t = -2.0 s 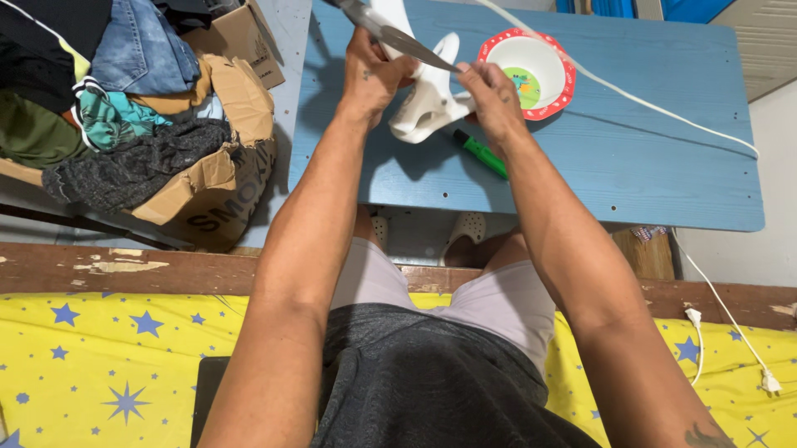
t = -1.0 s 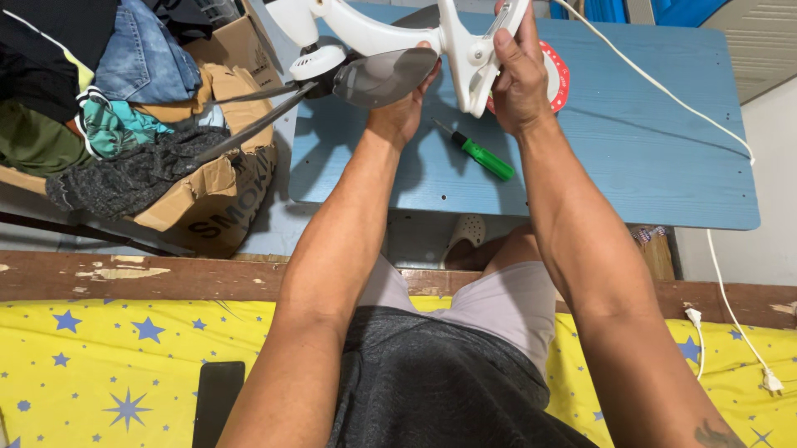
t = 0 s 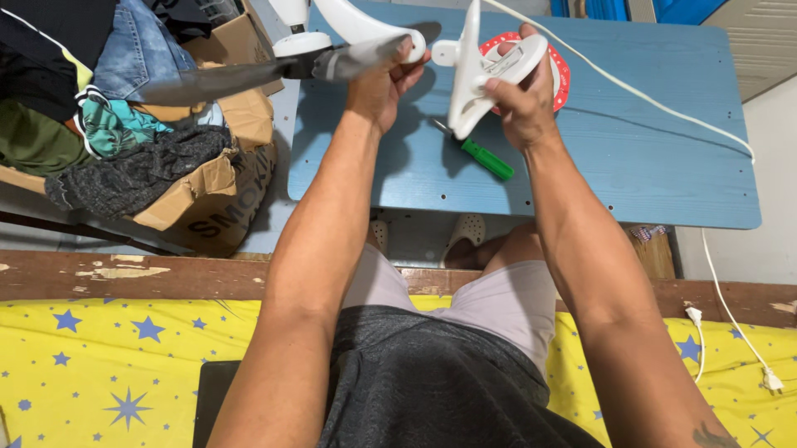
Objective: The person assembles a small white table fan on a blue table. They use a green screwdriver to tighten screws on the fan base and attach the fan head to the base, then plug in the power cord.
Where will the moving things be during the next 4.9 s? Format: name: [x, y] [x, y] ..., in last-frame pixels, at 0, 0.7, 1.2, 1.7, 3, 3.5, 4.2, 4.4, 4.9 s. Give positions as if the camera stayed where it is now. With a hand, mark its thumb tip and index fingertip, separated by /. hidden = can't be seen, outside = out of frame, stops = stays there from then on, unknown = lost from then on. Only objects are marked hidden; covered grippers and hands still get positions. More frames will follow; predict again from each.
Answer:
white fan with grey blades: [330, 44] [338, 50] [344, 45] [334, 43] [328, 31] [316, 21] [339, 28] stops
white fan clip base: [483, 75] [466, 65] [487, 63] [480, 91] [507, 38] [504, 39] [488, 51] stops
left hand: [405, 42]/[410, 38] [408, 45]/[415, 39] [414, 60]/[414, 45] [408, 62]/[407, 47] [411, 22]/[418, 26] [409, 6]/[418, 25] [432, 6]/[432, 25] [430, 14]/[432, 33] [427, 28]/[431, 37]
right hand: [492, 90]/[523, 30] [476, 102]/[499, 47] [506, 67]/[527, 24] [511, 73]/[501, 60] [519, 55]/[553, 17] [512, 69]/[550, 43] [501, 81]/[522, 70] [490, 82]/[511, 76] [493, 86]/[514, 79]

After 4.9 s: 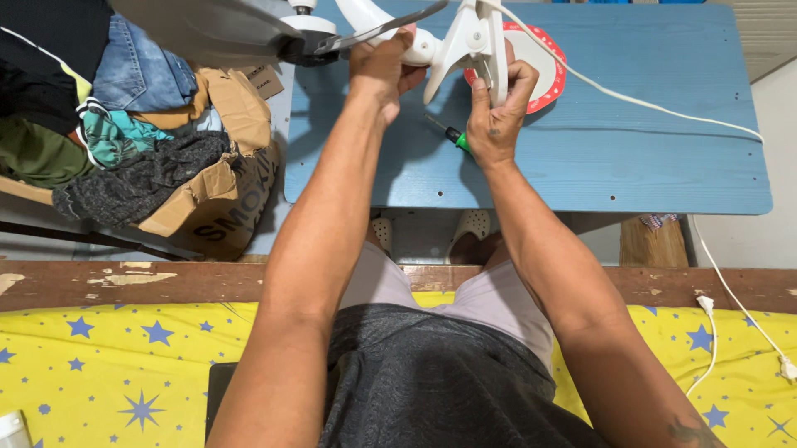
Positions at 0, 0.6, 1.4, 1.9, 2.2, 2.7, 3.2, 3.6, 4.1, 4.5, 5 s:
white fan with grey blades: [319, 31] [325, 43] [302, 28] [321, 32] [323, 42] [329, 45] [334, 42] [333, 40] [336, 35] [325, 25] [327, 23]
white fan clip base: [473, 47] [472, 53] [448, 54] [442, 81] [441, 89] [440, 89] [422, 106] [420, 106] [426, 106] [435, 84] [444, 67]
left hand: [410, 25]/[415, 34] [415, 39]/[416, 45] [398, 32]/[394, 39] [399, 50]/[375, 47] [398, 69]/[393, 68] [396, 68]/[395, 68] [405, 67]/[398, 63] [402, 68]/[393, 59] [403, 63]/[400, 67] [400, 44]/[393, 46] [412, 58]/[402, 48]
right hand: [481, 80]/[502, 71] [477, 87]/[498, 82] [475, 107]/[484, 76] [507, 97]/[498, 89] [503, 93]/[502, 88] [484, 107]/[483, 98] [412, 86]/[415, 81] [411, 89]/[411, 86] [411, 111]/[408, 94] [428, 104]/[453, 44] [440, 96]/[456, 40]

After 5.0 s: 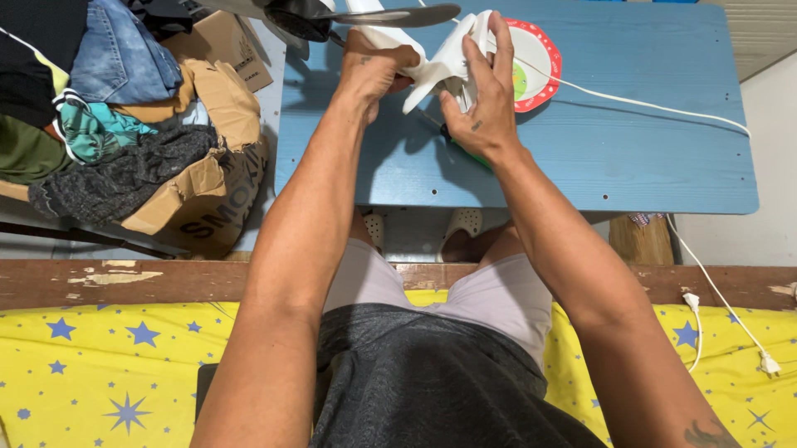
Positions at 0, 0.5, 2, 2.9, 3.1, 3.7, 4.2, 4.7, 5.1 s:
white fan with grey blades: [334, 17] [325, 17] [322, 15] [320, 23] [329, 18] [369, 13] [440, 10] [435, 26] [429, 27]
white fan clip base: [451, 65] [445, 73] [436, 80] [439, 91] [448, 100] [443, 116] [452, 77] [442, 108] [450, 121]
left hand: [420, 55]/[409, 44] [413, 47]/[398, 48] [409, 52]/[396, 45] [401, 40]/[396, 53] [409, 44]/[380, 46] [433, 33]/[402, 39] [446, 54]/[431, 30] [410, 11]/[390, 1] outside/[393, 4]
right hand: [446, 95]/[464, 38] [520, 91]/[514, 76] [515, 40]/[512, 42] [416, 75]/[408, 64] [419, 80]/[423, 64] [434, 47]/[452, 48] [452, 26]/[471, 38] [474, 71]/[476, 78] [481, 85]/[476, 83]

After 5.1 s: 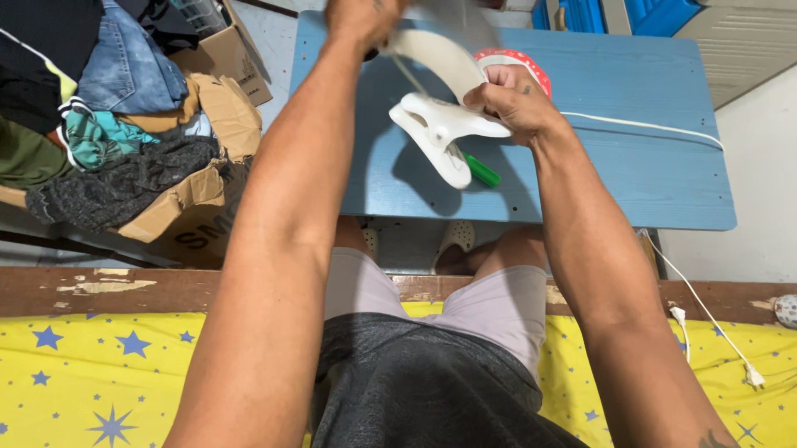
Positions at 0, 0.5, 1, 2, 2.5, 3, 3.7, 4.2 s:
white fan with grey blades: [423, 40] [425, 35] [423, 35] [366, 39] [343, 69] [345, 76] [294, 99] [298, 90]
white fan clip base: [442, 131] [439, 121] [443, 122] [444, 141] [445, 151] [444, 152] [435, 136] [439, 130]
right hand: [473, 97]/[468, 95] [474, 96]/[461, 94] [479, 96]/[459, 93] [468, 107]/[459, 102] [463, 124]/[467, 111] [462, 125]/[468, 111] [497, 106]/[497, 107] [508, 89]/[501, 87]

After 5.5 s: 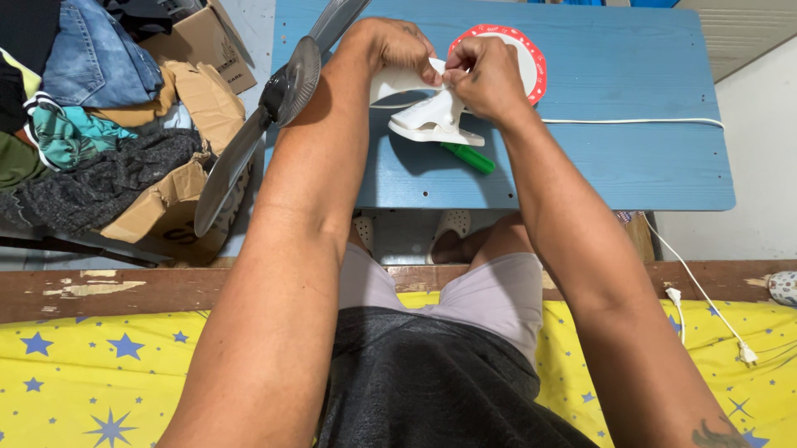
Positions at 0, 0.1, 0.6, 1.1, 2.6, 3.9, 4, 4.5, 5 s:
white fan with grey blades: [299, 87] [299, 88] [290, 90] [280, 102] [257, 69] [302, 59] [303, 56] [296, 53] [307, 58]
white fan clip base: [436, 118] [436, 119] [432, 118] [419, 105] [424, 96] [481, 99] [482, 100] [478, 95] [484, 109]
green screwdriver: [468, 156] [468, 156] [468, 156] [460, 168] [521, 70] [599, 78] [612, 80] [606, 69] [556, 74]
left hand: [435, 85]/[433, 75] [434, 85]/[433, 77] [429, 84]/[430, 76] [429, 65]/[412, 66] [412, 42]/[414, 42] [477, 46]/[486, 39] [477, 44]/[484, 39] [476, 38]/[480, 33] [477, 57]/[484, 46]
right hand: [449, 76]/[452, 70] [450, 76]/[457, 67] [449, 74]/[450, 65] [443, 130]/[450, 128] [508, 84]/[512, 72] [552, 74]/[532, 50] [540, 77]/[526, 50] [524, 69]/[521, 60] [505, 84]/[507, 53]

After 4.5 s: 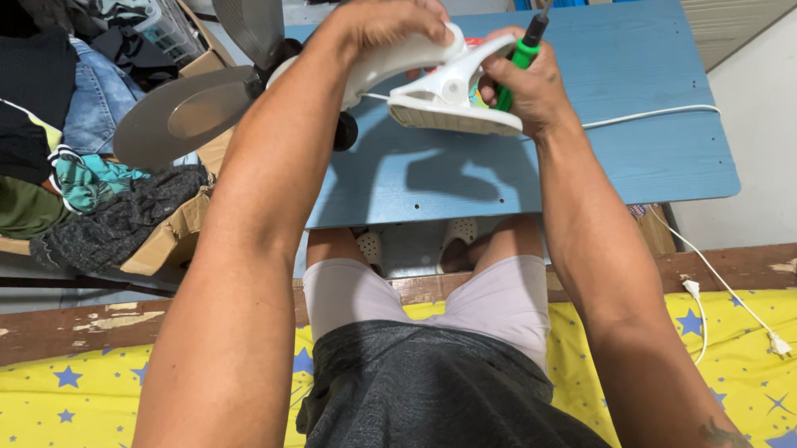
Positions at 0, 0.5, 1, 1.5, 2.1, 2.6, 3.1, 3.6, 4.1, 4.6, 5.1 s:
white fan with grey blades: [276, 75] [285, 78] [301, 91] [290, 104] [282, 113] [281, 117] [281, 118] [277, 124] [277, 136] [280, 136] [277, 129]
white fan clip base: [455, 93] [460, 106] [449, 127] [429, 127] [420, 123] [414, 127] [412, 126] [412, 134] [412, 145] [412, 147] [405, 141]
green screwdriver: [522, 56] [495, 65] [500, 69] [488, 74] [469, 50] [444, 56] [420, 62] [411, 67] [407, 83] [408, 90] [425, 83]
left hand: [444, 39]/[450, 34] [445, 57]/[453, 46] [434, 101]/[437, 79] [409, 119]/[415, 78] [389, 135]/[397, 107] [388, 146]/[392, 125] [389, 148]/[394, 127] [390, 158]/[393, 142] [390, 173]/[395, 161] [391, 174]/[395, 158] [389, 172]/[382, 134]
right hand: [495, 63]/[493, 54] [483, 80]/[480, 49] [502, 84]/[490, 50] [495, 92]/[485, 61] [480, 65]/[483, 44] [452, 16]/[453, 33] [425, 19]/[429, 39] [409, 25]/[407, 42] [402, 40]/[399, 54] [401, 51]/[403, 64] [421, 43]/[430, 61]

